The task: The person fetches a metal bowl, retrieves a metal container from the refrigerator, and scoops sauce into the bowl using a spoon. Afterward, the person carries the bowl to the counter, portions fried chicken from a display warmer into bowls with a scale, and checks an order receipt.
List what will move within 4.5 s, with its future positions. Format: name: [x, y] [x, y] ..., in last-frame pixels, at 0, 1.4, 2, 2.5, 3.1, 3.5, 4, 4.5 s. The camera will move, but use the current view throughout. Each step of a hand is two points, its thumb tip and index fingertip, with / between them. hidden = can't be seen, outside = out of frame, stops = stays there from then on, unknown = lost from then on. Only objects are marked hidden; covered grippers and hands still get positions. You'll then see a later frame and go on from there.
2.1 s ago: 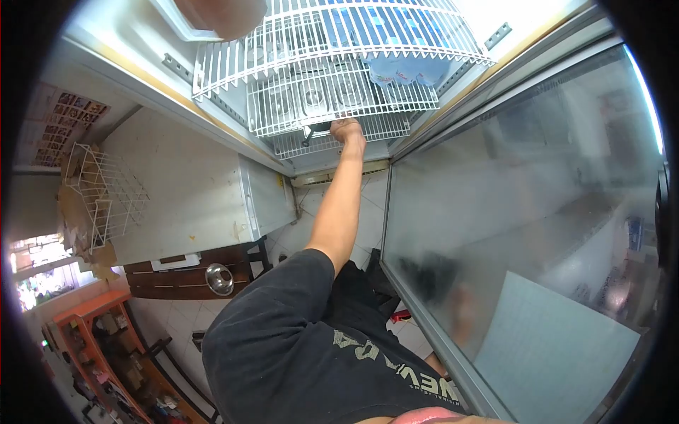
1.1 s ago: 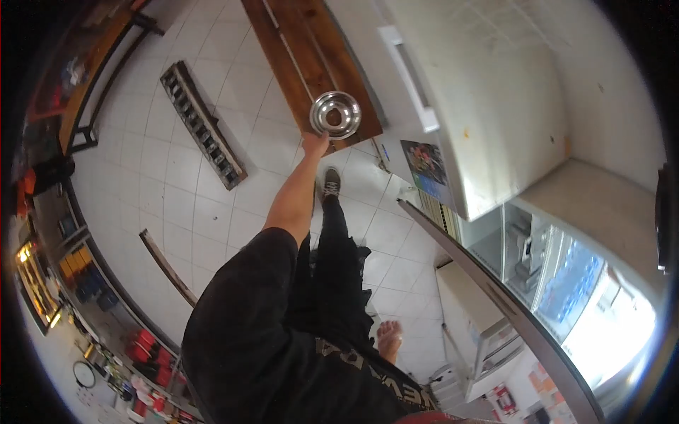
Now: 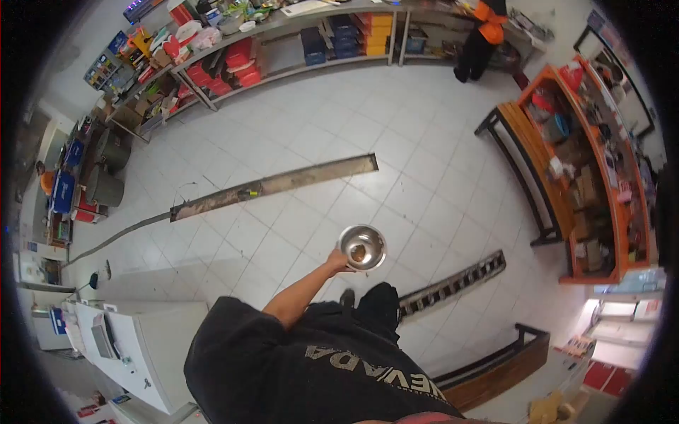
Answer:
small steel bowl with brown sauce: [362, 248] [354, 1] [361, 4] stops
translucent plastic scoop: hidden outside outside outside [392, 4] stops
portion of fried chicken pieces: hidden outside outside outside [362, 5] stops
left hand: [356, 255]/[354, 247] [352, 0]/[353, 2] [358, 1]/[355, 4] outside outside/[352, 6] [362, 13]/[365, 19] [398, 3]/[399, 7] [399, 3]/[396, 6]
right hand: [441, 344]/[438, 344] [409, 51]/[411, 56] [399, 3]/[400, 5] outside [403, 9]/[405, 12] outside outside outside/[398, 3]

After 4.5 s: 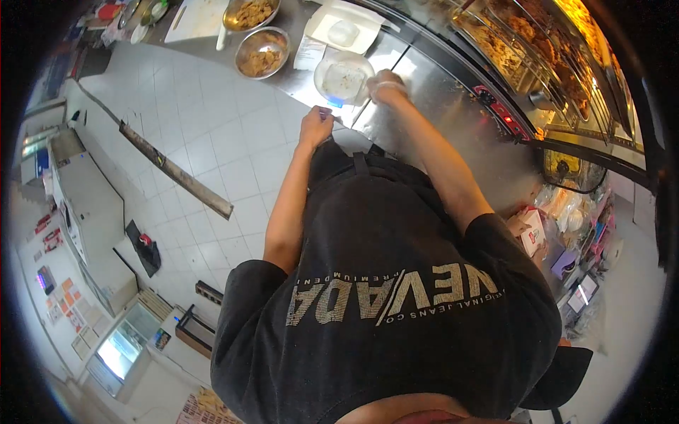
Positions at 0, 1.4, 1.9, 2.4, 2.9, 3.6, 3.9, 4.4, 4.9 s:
translucent plastic scoop: [344, 78] [344, 78] [344, 78] [344, 78] [344, 78] [344, 78] [344, 78] [344, 79] [273, 35]
portion of fried chicken pieces: hidden hidden hidden hidden [513, 69] [338, 79] [339, 83] [340, 83] [269, 35]
left hand: [329, 115]/[327, 111] [287, 187]/[284, 184] [296, 216]/[295, 216] [291, 205]/[291, 205] [289, 224]/[289, 225] [269, 226]/[271, 227] [271, 233]/[272, 233] [262, 219]/[265, 220] [274, 233]/[276, 233]
right hand: [369, 81]/[378, 86] [489, 36]/[494, 38] [491, 52]/[499, 58] [502, 59]/[506, 65] [528, 69]/[514, 59] [327, 84]/[342, 74] [376, 67]/[390, 69] [360, 84]/[367, 91] [281, 43]/[293, 35]

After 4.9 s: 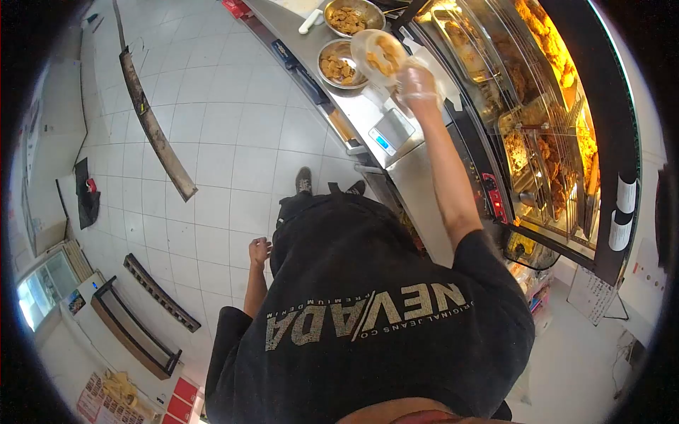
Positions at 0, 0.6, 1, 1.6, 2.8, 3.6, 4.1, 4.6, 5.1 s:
translucent plastic scoop: [380, 57] [409, 90] [405, 129] stops
portion of fried chicken pieces: [383, 57] [342, 62] hidden hidden hidden hidden hidden hidden hidden
left hand: [264, 236]/[264, 237] [245, 229]/[246, 231] [253, 176]/[251, 178] [385, 131]/[380, 141] [373, 103]/[376, 90] [374, 104]/[378, 88] [374, 105]/[379, 90] [375, 106]/[382, 88] [371, 110]/[378, 93]
right hand: [393, 72]/[402, 71] [423, 119]/[433, 124] [432, 155]/[427, 165] [444, 210]/[442, 210] [397, 75]/[401, 75] [391, 146]/[395, 157] [363, 243]/[357, 237] [354, 225]/[354, 230] [352, 225]/[352, 234]

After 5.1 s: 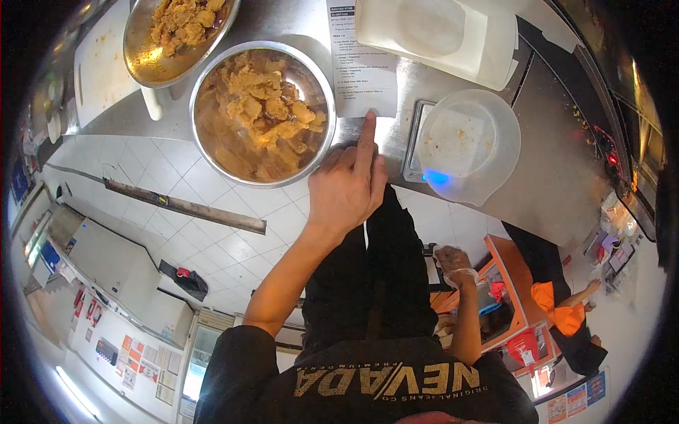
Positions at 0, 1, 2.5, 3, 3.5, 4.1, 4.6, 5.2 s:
portion of fried chicken pieces: hidden hidden hidden hidden [642, 118] [468, 133] stops
left hand: [381, 159]/[369, 112] [354, 198]/[356, 161] [383, 288]/[380, 290] [394, 301]/[395, 293] [405, 285]/[404, 286] [388, 304]/[389, 296] [387, 297]/[389, 291] [376, 297]/[377, 290]

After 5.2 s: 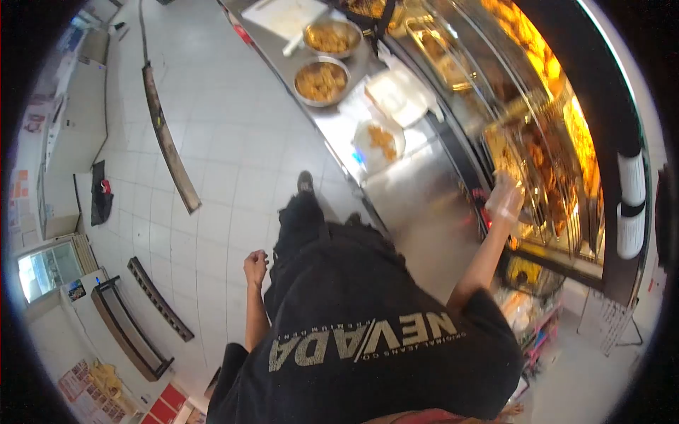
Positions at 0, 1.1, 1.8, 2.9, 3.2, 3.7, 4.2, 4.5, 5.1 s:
crumpled clear plastic glove: hidden outside outside outside [418, 2] [419, 5] outside outside outside
left hand: [261, 251]/[264, 252] outside outside outside outside outside outside outside outside
right hand: [496, 182]/[498, 178] [352, 115]/[351, 128] [340, 93]/[340, 104] [328, 100]/[323, 112] [334, 106]/[332, 117] [321, 122]/[317, 134] [333, 116]/[329, 129] [330, 108]/[325, 123] [360, 146]/[350, 162]

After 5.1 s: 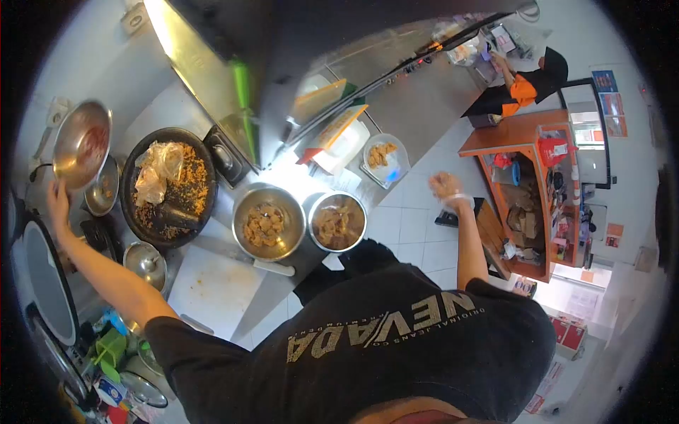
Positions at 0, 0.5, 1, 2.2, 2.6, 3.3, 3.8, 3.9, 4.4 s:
translucent plastic scoop: [385, 158] [373, 157] [429, 174] [382, 169] stops
steel bowl with red sauce: [82, 145] [375, 254] [411, 184] [432, 123] stops
portion of fried chicken pieces: [381, 155] [369, 154] [416, 190] [428, 129] stops
left hand: [60, 179]/[59, 179] [360, 293]/[357, 295] [410, 210]/[407, 218] [430, 169]/[428, 171] [436, 194]/[430, 193] [418, 185]/[409, 193] [420, 191]/[411, 202] [428, 202]/[421, 207] [436, 235]/[430, 236]
right hand: [431, 181]/[433, 186] [398, 156]/[397, 152] [448, 164]/[443, 153] [424, 46]/[420, 43] [377, 47]/[373, 41] [446, 58]/[437, 55] [435, 67]/[429, 56] [435, 68]/[429, 59] [492, 38]/[483, 25]

